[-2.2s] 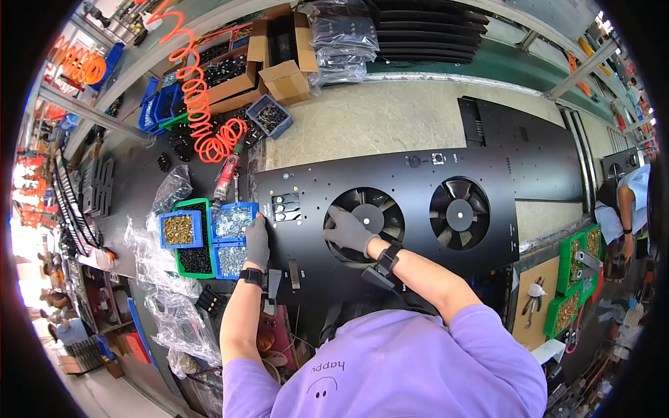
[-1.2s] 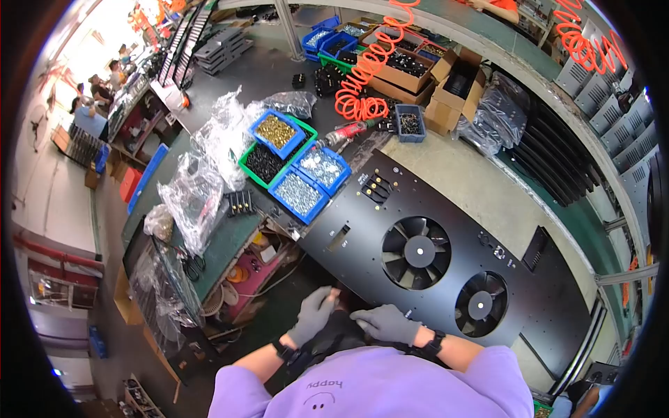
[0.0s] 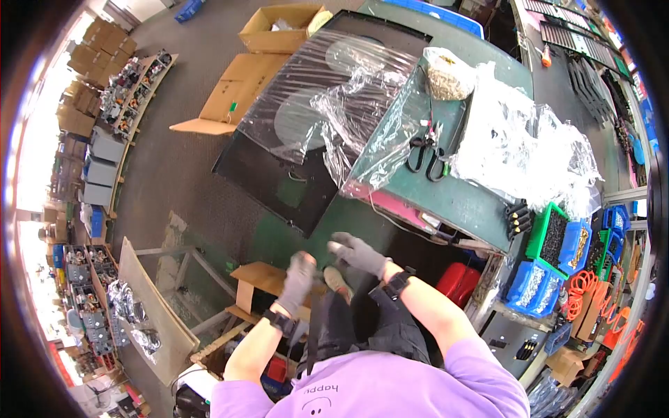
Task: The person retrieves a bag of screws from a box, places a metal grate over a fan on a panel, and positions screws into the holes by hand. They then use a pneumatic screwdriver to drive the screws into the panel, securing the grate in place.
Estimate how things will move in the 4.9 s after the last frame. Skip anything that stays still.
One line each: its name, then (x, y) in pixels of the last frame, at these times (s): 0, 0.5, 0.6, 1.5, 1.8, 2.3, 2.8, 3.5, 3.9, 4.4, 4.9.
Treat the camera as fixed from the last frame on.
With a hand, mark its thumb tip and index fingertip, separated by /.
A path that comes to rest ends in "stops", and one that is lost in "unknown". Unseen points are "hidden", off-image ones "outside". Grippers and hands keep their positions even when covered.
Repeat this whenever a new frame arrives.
brown cardboard box: hidden hidden hidden (335, 189) (335, 189) (348, 194) (351, 193) (351, 199) (345, 218) (341, 231) (339, 233)
black panel with plastic film: (319, 115) (313, 103) (308, 98) (311, 118) hidden hidden hidden hidden hidden hidden hidden
left hand: (315, 260)/(312, 257) (261, 179)/(269, 184) (259, 167)/(269, 176) (299, 212)/(301, 213) (318, 192)/(316, 184) (334, 179)/(320, 176) (333, 173)/(334, 167) (326, 172)/(325, 165) (320, 193)/(315, 189) (334, 243)/(335, 238) (307, 241)/(306, 236)
right hand: (333, 245)/(334, 237) (286, 196)/(297, 202) (285, 186)/(297, 191) (353, 231)/(355, 233) (346, 198)/(355, 193) (359, 198)/(366, 189) (378, 199)/(385, 192) (379, 205)/(385, 198) (363, 251)/(369, 240) (347, 238)/(344, 232) (368, 240)/(366, 237)

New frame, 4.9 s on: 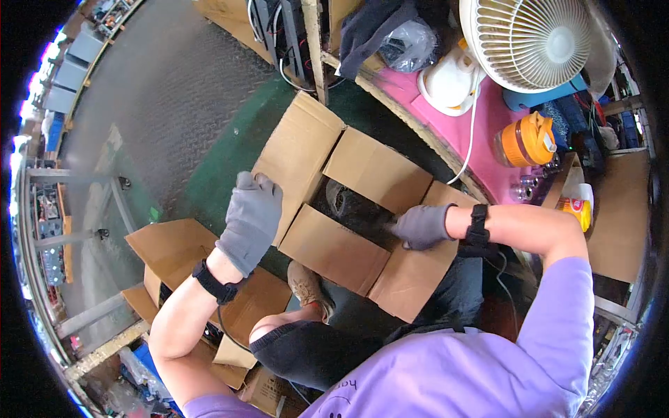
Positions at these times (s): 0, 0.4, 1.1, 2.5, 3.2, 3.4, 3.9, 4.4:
brown cardboard box: (358, 211) (351, 221) (349, 226) (354, 225) stops
clear plastic bag of screws: (350, 206) (350, 206) (350, 206) (355, 223) (357, 216) (355, 212) (358, 209) (350, 210)
left hand: (274, 209)/(274, 196) (322, 247)/(301, 249) (332, 274)/(322, 246) (335, 261)/(332, 259) (338, 216)/(338, 204) (326, 222)/(335, 203) (332, 235)/(329, 225) (342, 219)/(336, 211)
right hand: (415, 242)/(408, 234) (391, 251)/(367, 238) (403, 209)/(393, 197) (367, 266)/(367, 257) (333, 253)/(334, 248) (384, 210)/(385, 202) (388, 188)/(379, 178) (347, 224)/(344, 214)

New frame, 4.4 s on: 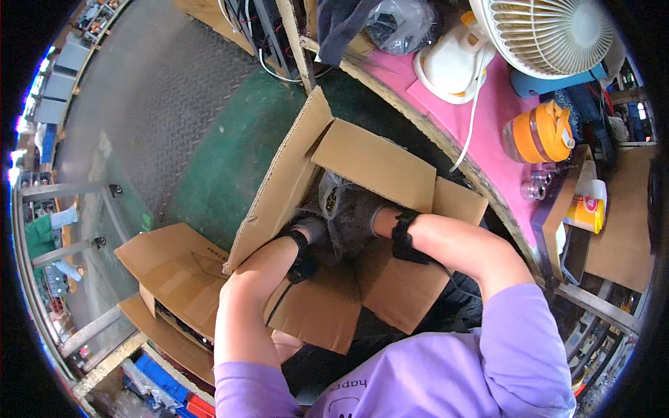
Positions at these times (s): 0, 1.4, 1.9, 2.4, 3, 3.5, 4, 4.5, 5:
clear plastic bag of screws: (340, 217) (347, 206) (340, 229) (347, 224) (344, 228) (340, 232) (338, 228) (333, 222) (327, 220)
left hand: (335, 220)/(330, 211) (346, 180)/(343, 163) (343, 178)/(338, 172) (334, 256)/(336, 250) (324, 226)/(324, 221) (328, 246)/(329, 243) (328, 233)/(328, 233) (326, 212)/(322, 204) (336, 220)/(327, 210)
right hand: (340, 228)/(337, 216) (351, 213)/(344, 201) (366, 266)/(352, 257) (359, 264)/(364, 245) (338, 233)/(330, 226) (330, 242)/(322, 229) (322, 239)/(312, 225) (310, 238)/(300, 223) (318, 245)/(315, 225)

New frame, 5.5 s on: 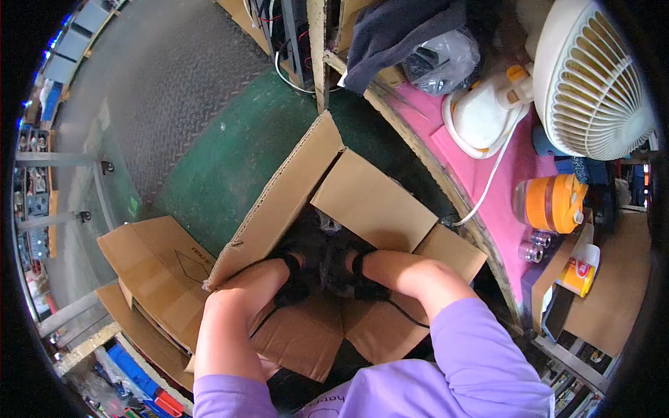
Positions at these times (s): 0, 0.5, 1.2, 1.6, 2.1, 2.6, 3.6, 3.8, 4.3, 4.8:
clear plastic bag of screws: (329, 254) (330, 263) (330, 261) (328, 274) (292, 343) hidden hidden hidden hidden hidden
handful of brass screws: hidden hidden hidden hidden (309, 273) outside hidden hidden outside outside
left hand: (329, 247)/(322, 231) (336, 252)/(329, 234) (338, 247)/(331, 228) (322, 253)/(316, 245) (302, 317)/(301, 310) unknown

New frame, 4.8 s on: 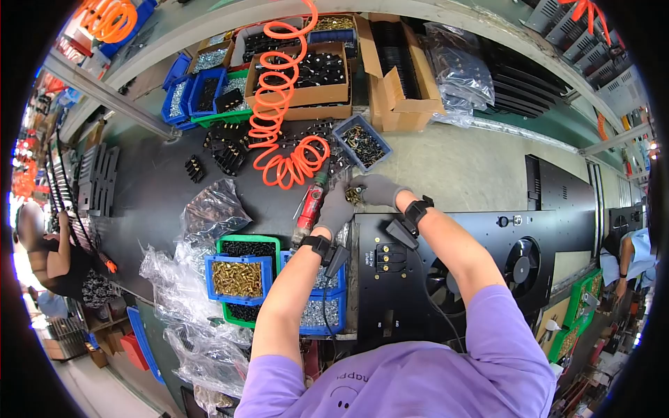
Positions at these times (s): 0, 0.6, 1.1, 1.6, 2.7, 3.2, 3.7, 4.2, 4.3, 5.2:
left hand: (351, 200)/(345, 183) (346, 200)/(351, 179) (357, 202)/(363, 187) (366, 235)/(370, 228) (466, 331)/(467, 327) (529, 353)/(527, 353) (535, 378)/(531, 378) (546, 378)/(543, 379) (546, 378)/(543, 379) (554, 356)/(546, 358)
right hand: (365, 193)/(351, 184) (362, 178)/(351, 182) (374, 187)/(361, 185) (432, 255)/(420, 258) (517, 316)/(507, 316) (550, 358)/(547, 352) (544, 405)/(544, 408) (536, 407)/(535, 406) (537, 412)/(536, 411) (540, 373)/(538, 373)

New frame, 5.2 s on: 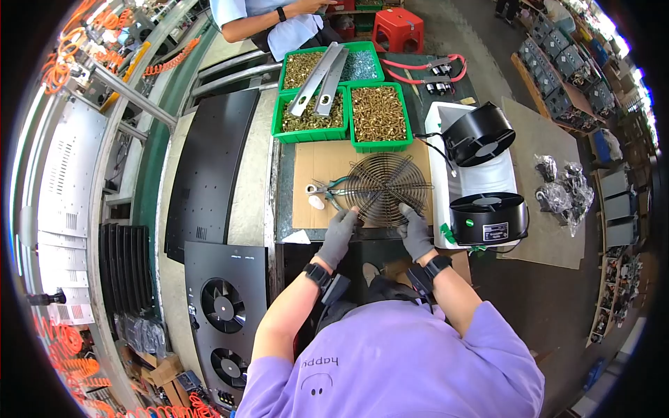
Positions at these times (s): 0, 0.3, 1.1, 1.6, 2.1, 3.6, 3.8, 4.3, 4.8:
round wire fan grate: (385, 188) (388, 193) (341, 187) (272, 271) (226, 372) (217, 369) stops
round wire fan grate: (390, 189) (392, 194) (391, 191) (391, 187) (401, 177) (227, 305) stops
left hand: (353, 207)/(360, 217) (365, 211)/(364, 219) (325, 227)/(332, 228) (266, 312)/(276, 312) (241, 386)/(245, 383) (228, 347)/(234, 341) (231, 324)/(240, 317) (267, 378)/(266, 370) (271, 380)/(270, 371)
right hand: (402, 205)/(402, 208) (405, 214)/(409, 224) (402, 216)/(402, 231) (411, 208)/(410, 217) (424, 195)/(425, 200) (221, 287)/(225, 287) (209, 302)/(211, 305) (196, 244)/(204, 239) (200, 252)/(213, 241)

